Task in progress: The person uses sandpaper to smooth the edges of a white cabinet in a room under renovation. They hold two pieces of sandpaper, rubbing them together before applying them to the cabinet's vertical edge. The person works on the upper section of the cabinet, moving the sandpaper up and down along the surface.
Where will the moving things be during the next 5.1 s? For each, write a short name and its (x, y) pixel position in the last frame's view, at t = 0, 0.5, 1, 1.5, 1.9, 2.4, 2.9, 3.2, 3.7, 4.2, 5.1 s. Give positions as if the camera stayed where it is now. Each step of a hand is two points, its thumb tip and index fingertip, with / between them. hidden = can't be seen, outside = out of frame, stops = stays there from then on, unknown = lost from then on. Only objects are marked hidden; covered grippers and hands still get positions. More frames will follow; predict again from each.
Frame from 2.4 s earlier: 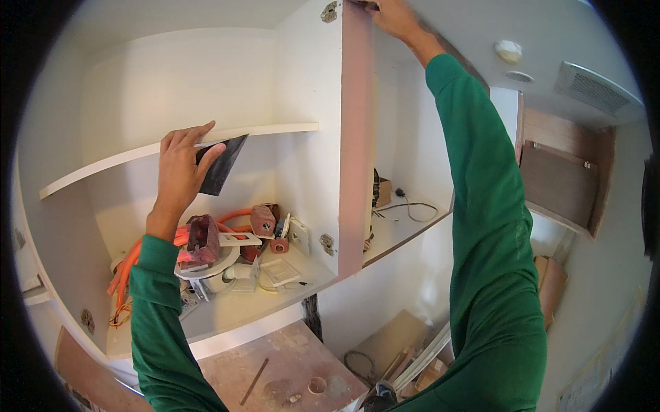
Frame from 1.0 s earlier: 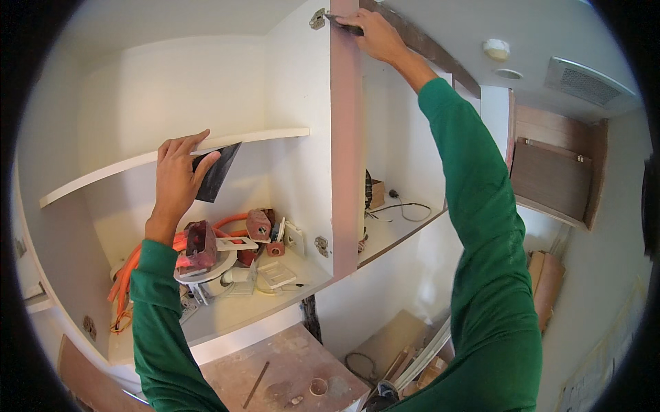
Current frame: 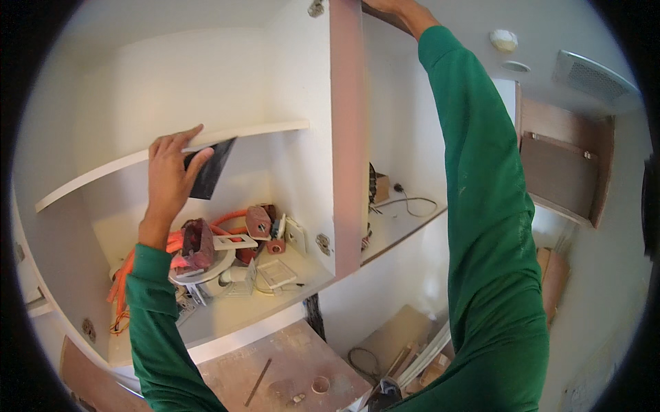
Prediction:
dark blue-black scraper blade: (209, 169) (212, 169) (217, 171) (306, 309) (252, 325) (274, 261) (202, 176) (212, 170) stops
putty-smeared grey scraper blade: (347, 30) (348, 40) (366, 107) (377, 350) (421, 256) (383, 251) outside outside (369, 4) (355, 47) (366, 145)
left hand: (209, 152)/(199, 129) (210, 149)/(201, 128) (179, 139)/(208, 151) (281, 292)/(318, 274) (208, 366)/(211, 300) (258, 283)/(257, 257) (211, 156)/(194, 159) (215, 157)/(200, 158) (213, 157)/(199, 156) stops
right hand: outside (366, 49)/(346, 39) (378, 121)/(355, 97) (383, 380)/(374, 380) (440, 259)/(415, 230) (410, 219)/(378, 223) outside outside (373, 1)/outside (365, 60)/(352, 39) (383, 157)/(364, 137)

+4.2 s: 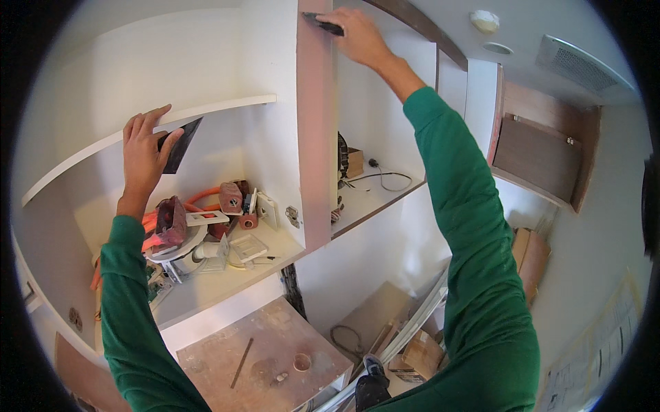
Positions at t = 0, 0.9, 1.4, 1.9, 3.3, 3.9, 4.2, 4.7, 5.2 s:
dark blue-black scraper blade: (180, 145) (181, 146) (183, 143) (182, 142) (179, 146) (216, 218) (267, 272) (226, 281) (243, 254)
putty-smeared grey scraper blade: (323, 24) (330, 117) outside hidden (312, 179) (336, 247) (327, 361) (363, 229) (334, 280)
left hand: (179, 132)/(166, 130) (181, 131)/(169, 131) (181, 133)/(169, 138) (181, 133)/(166, 139) (178, 127)/(167, 121) (178, 198)/(197, 194) (239, 265)/(280, 262) (179, 293)/(197, 269) (241, 273)/(236, 241)
right hand: (333, 36)/(320, 16) (348, 129)/(328, 110) outside outside (328, 201)/(310, 175) (343, 264)/(334, 241) (338, 377)/(327, 373) (362, 248)/(359, 212) (368, 247)/(338, 247)

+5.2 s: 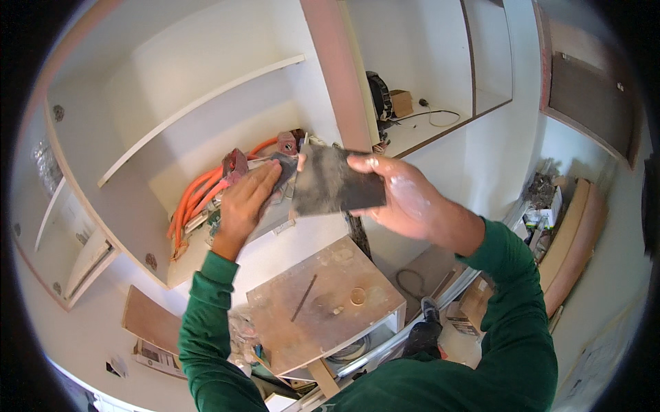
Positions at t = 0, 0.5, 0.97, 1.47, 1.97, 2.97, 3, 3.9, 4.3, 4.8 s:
dark blue-black scraper blade: (280, 177) (218, 129) (216, 135) (216, 135) (222, 131) (216, 202) (223, 207) (226, 135) (229, 115) (229, 116)
putty-smeared grey scraper blade: (335, 181) (329, 25) (325, 20) outside (322, 22) (336, 146) (324, 162) outside outside outside
left hand: (280, 192)/(275, 168) (222, 112)/(211, 110) (219, 115)/(211, 118) (220, 114)/(214, 118) (220, 108)/(211, 104) (206, 234)/(210, 194) (218, 245)/(212, 198) (227, 124)/(218, 126) (227, 107)/(220, 113) (226, 110)/(218, 114)
right hand: (358, 153)/(339, 157) (347, 14)/(332, 17) (336, 6)/(325, 10) outside outside (350, 138)/(333, 131) (352, 136)/(332, 137) outside outside outside

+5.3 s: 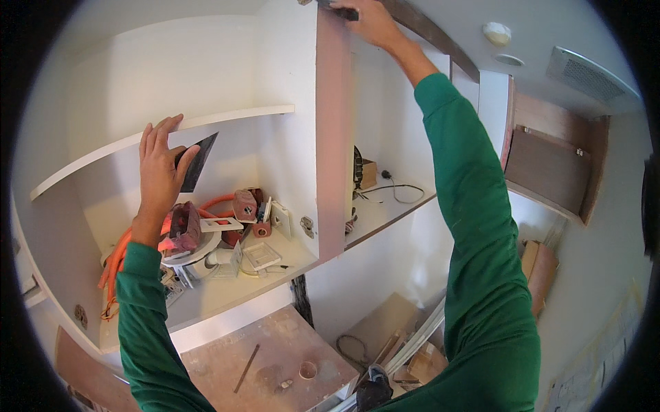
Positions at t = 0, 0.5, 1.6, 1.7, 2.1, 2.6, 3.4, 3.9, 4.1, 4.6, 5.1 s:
dark blue-black scraper blade: (197, 162) (199, 161) (198, 163) (196, 164) (201, 157) (204, 150) (202, 154) (202, 156) stops
putty-smeared grey scraper blade: (336, 9) (334, 65) (338, 236) (350, 221) outside (360, 1) (337, 26) (331, 81) (333, 103) (332, 151) (331, 211)
right hand: (348, 17)/(335, 6) (346, 80)/(333, 57) (349, 252)/(335, 233) (364, 236)/(350, 218) outside outside (345, 36)/(336, 18) (341, 99)/(333, 72) (343, 121)/(334, 93) (343, 174)/(334, 140) (340, 233)/(332, 201)

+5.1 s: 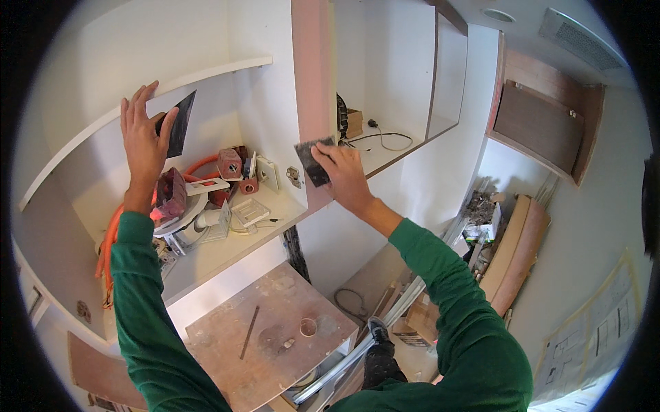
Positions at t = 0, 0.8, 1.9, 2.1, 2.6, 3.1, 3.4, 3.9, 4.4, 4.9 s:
dark blue-black scraper blade: (177, 125) (253, 324) (273, 373) (285, 371) (286, 380) (270, 375) (264, 372) (263, 373) (258, 380) (267, 371)
putty-smeared grey scraper blade: (315, 160) (372, 321) (393, 85) outside outside outside outside outside outside outside
left hand: (174, 108)/(163, 110) (217, 329)/(237, 311) (246, 380)/(256, 363) (260, 377)/(269, 361) (269, 387)/(275, 379) (263, 381)/(269, 373) (261, 378)/(267, 370) stops
right hand: (326, 182)/(315, 149) (380, 313)/(378, 304) (403, 75)/(398, 77) outside outside outside outside outside outside outside

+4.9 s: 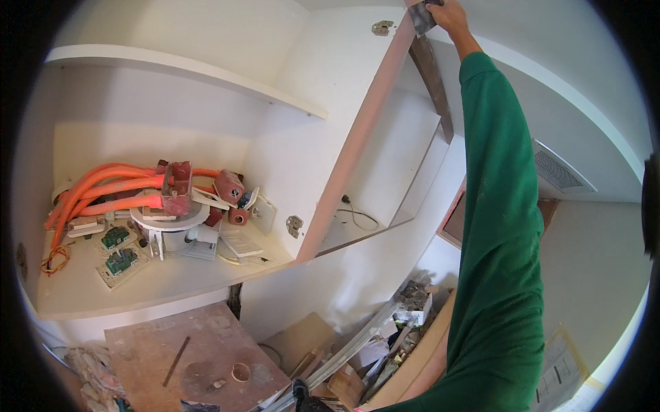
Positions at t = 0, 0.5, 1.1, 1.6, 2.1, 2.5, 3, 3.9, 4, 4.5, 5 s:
dark blue-black scraper blade: (199, 407) (205, 407) (202, 406) (201, 410) (202, 411) outside outside outside outside outside outside
putty-smeared grey scraper blade: (423, 16) (423, 12) (426, 11) (422, 11) (428, 13) (428, 13) (420, 21) (421, 29) (403, 30) (410, 24) (413, 26)
right hand: (429, 8)/(439, 11) outside outside/(435, 2) outside/(427, 1) (430, 2)/(434, 6) (428, 1)/(434, 6) (420, 10)/(424, 13) (418, 16)/(427, 15) (403, 23)/(412, 20) (411, 9)/(415, 6) (405, 25)/(410, 12)

